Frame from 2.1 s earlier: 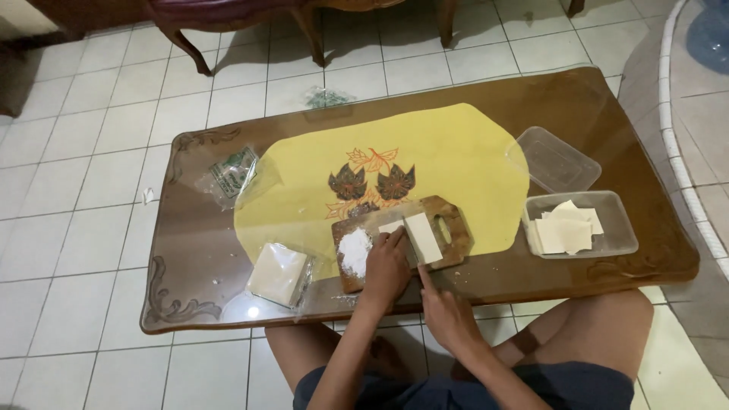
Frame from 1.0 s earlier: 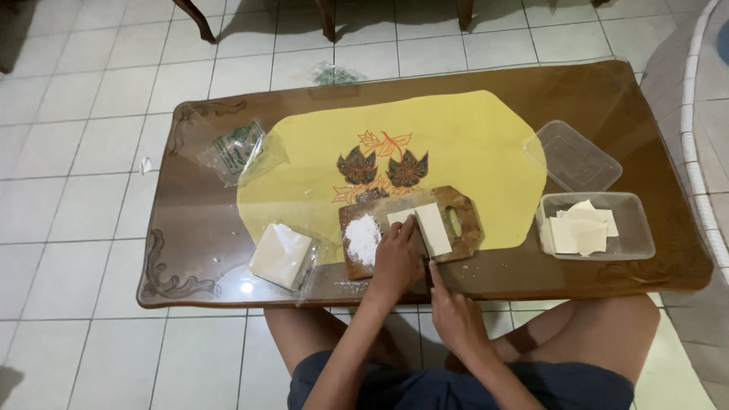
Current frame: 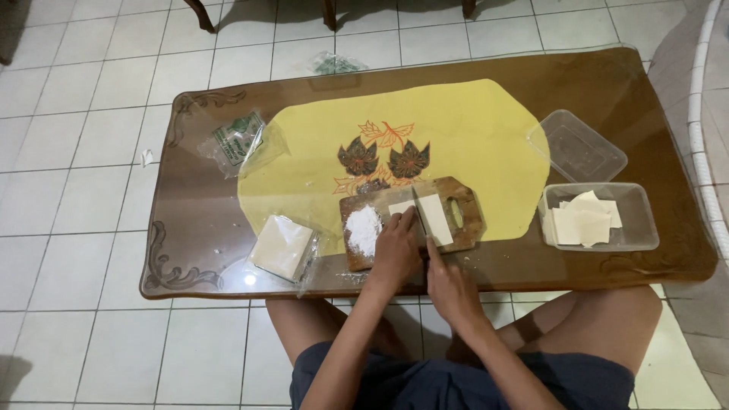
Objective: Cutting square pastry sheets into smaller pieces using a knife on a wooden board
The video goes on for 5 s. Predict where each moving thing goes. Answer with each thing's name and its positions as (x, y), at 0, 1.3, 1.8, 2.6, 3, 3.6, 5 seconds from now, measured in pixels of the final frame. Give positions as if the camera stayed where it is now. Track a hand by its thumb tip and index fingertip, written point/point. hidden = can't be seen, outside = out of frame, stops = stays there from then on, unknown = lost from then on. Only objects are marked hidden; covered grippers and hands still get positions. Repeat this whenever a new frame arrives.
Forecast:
black-handled knife: (423, 221) (428, 245) (428, 242) (429, 235) (431, 247) (429, 237) (429, 239)
right hand: (435, 269)/(432, 239) (439, 293)/(436, 264) (438, 290)/(436, 260) (441, 281)/(436, 252) (442, 296)/(438, 265) (443, 283)/(439, 254) (440, 292)/(438, 262)

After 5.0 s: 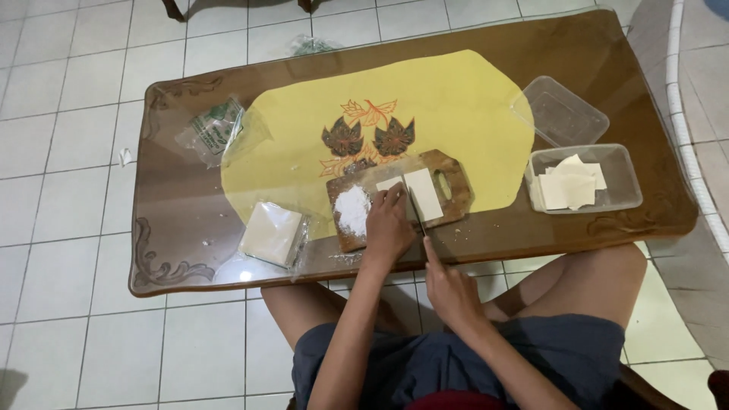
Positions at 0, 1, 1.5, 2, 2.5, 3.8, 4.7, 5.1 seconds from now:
black-handled knife: (417, 215) (481, 235) (497, 230) (493, 230) (492, 227) (485, 229) (451, 230) (451, 228)
pale pastry sheet: (412, 197) (410, 201) (413, 210) (416, 208) (426, 199) (428, 204) (416, 218) (414, 217)
left hand: (406, 228)/(405, 196) (394, 201)/(384, 177) (408, 213)/(389, 181) (393, 204)/(405, 189) (412, 181)/(416, 173) (412, 190)/(415, 166) (401, 235)/(401, 204) (401, 230)/(398, 206)
right hand: (431, 267)/(428, 238) (486, 275)/(490, 246) (495, 270)/(500, 242) (493, 269)/(499, 242) (491, 266)/(498, 239) (485, 268)/(491, 240) (459, 265)/(455, 236) (459, 263)/(458, 234)

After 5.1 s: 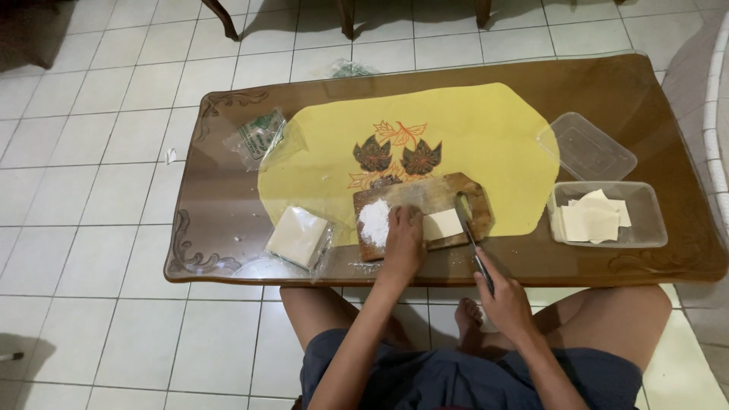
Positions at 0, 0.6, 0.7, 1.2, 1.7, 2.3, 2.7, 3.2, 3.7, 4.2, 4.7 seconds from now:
black-handled knife: (473, 243) (443, 233) (442, 233) (442, 232) (441, 232) (438, 224) (446, 253) (495, 260) (487, 261) (526, 251) (527, 251)
pale pastry sheet: (439, 225) (429, 218) (429, 218) (429, 218) (429, 218) (429, 218) (429, 218) (428, 228) (430, 224) (452, 205) (454, 206)
left hand: (423, 240)/(423, 217) (434, 256)/(435, 228) (431, 259)/(435, 227) (429, 253)/(434, 227) (423, 242)/(433, 228) (424, 246)/(434, 231) (426, 247)/(433, 223) (429, 245)/(429, 219) (425, 246)/(433, 223) (465, 232)/(459, 189) (474, 227)/(451, 198)
right hand: (478, 278)/(479, 249) (454, 279)/(451, 248) (454, 278)/(452, 246) (452, 277)/(451, 247) (448, 272)/(444, 244) (448, 266)/(443, 236) (456, 301)/(460, 267) (501, 301)/(502, 265) (499, 309)/(497, 274) (534, 294)/(536, 260) (537, 294)/(536, 260)

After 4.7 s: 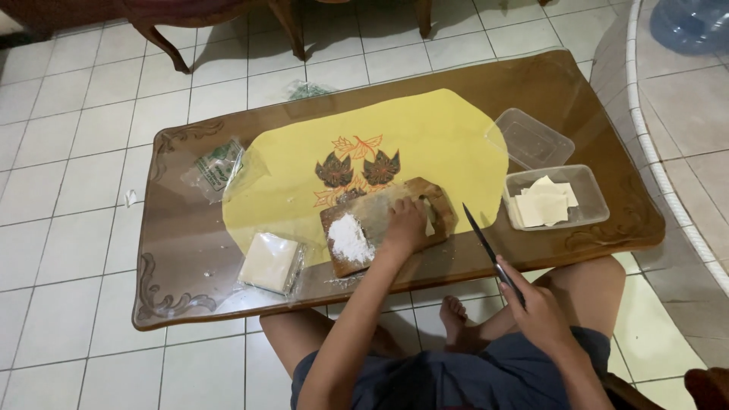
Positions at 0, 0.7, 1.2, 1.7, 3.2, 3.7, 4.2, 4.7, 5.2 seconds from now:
black-handled knife: (490, 251) (457, 268) (454, 277) (476, 261) (451, 247) (420, 242) (417, 237) stops
pale pastry sheet: (418, 215) (528, 161) (548, 215) stops
left hand: (441, 233)/(415, 207) (523, 162)/(519, 155) (414, 193)/(414, 217) (413, 246)/(397, 216) (304, 277)/(303, 266) (299, 286)/(305, 273) (303, 276)/(296, 264) (287, 275)/(291, 267) (283, 276)/(287, 275)
right hand: (505, 291)/(500, 258) (476, 305)/(473, 284) (474, 312)/(463, 280) (488, 301)/(486, 273) (464, 285)/(460, 259) (432, 279)/(427, 251) (427, 269)/(421, 245) stops

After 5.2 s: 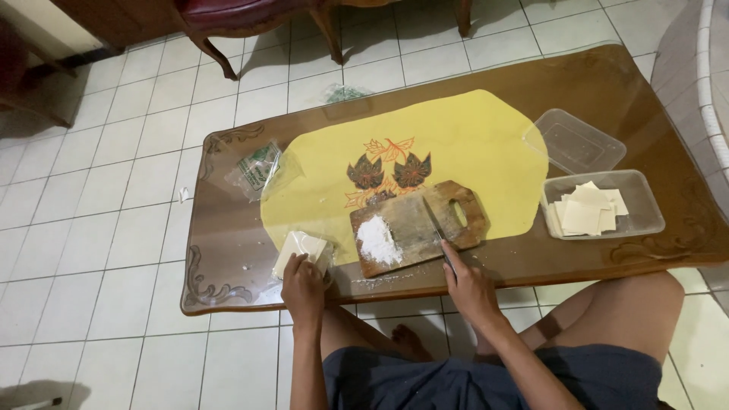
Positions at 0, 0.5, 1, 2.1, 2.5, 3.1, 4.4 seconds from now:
black-handled knife: (440, 232) (440, 232) (441, 234) (413, 252) (416, 246) (399, 250) (418, 239)
square pastry sheet: (301, 252) (303, 253) (301, 256) (408, 229) (401, 232) (400, 233) (398, 242)
left hand: (310, 266)/(313, 266) (320, 272)/(322, 274) (329, 268)/(334, 276) (401, 248)/(408, 235) (391, 249)/(401, 228) (392, 245)/(398, 241) (383, 254)/(389, 237)
right hand: (447, 267)/(442, 240) (447, 268)/(442, 241) (448, 270)/(446, 241) (444, 281)/(444, 260) (447, 272)/(449, 260) (427, 273)/(432, 272) (443, 254)/(450, 255)

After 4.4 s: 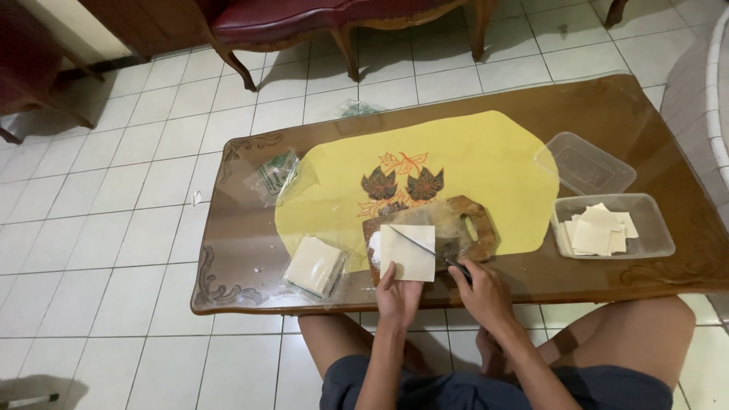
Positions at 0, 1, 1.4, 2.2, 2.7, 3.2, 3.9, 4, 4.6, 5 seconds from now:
black-handled knife: (428, 251) (420, 252) (415, 260) (419, 264) (447, 254) (430, 255) (437, 241) (432, 244) (446, 221) (418, 272)
left hand: (392, 263)/(399, 247) (394, 260)/(396, 240) (404, 266)/(406, 243) (401, 268)/(403, 247) (401, 271)/(402, 248) (403, 273)/(407, 251) (402, 275)/(402, 252) (408, 274)/(407, 250) (410, 269)/(419, 252) (403, 270)/(404, 245)
right hand: (452, 266)/(459, 268) (444, 266)/(447, 265) (444, 274)/(447, 275) (445, 277)/(445, 277) (455, 265)/(457, 266) (444, 266)/(448, 266) (446, 263)/(447, 276) (431, 276)/(438, 282) (445, 261)/(454, 254) (441, 281)/(445, 283)

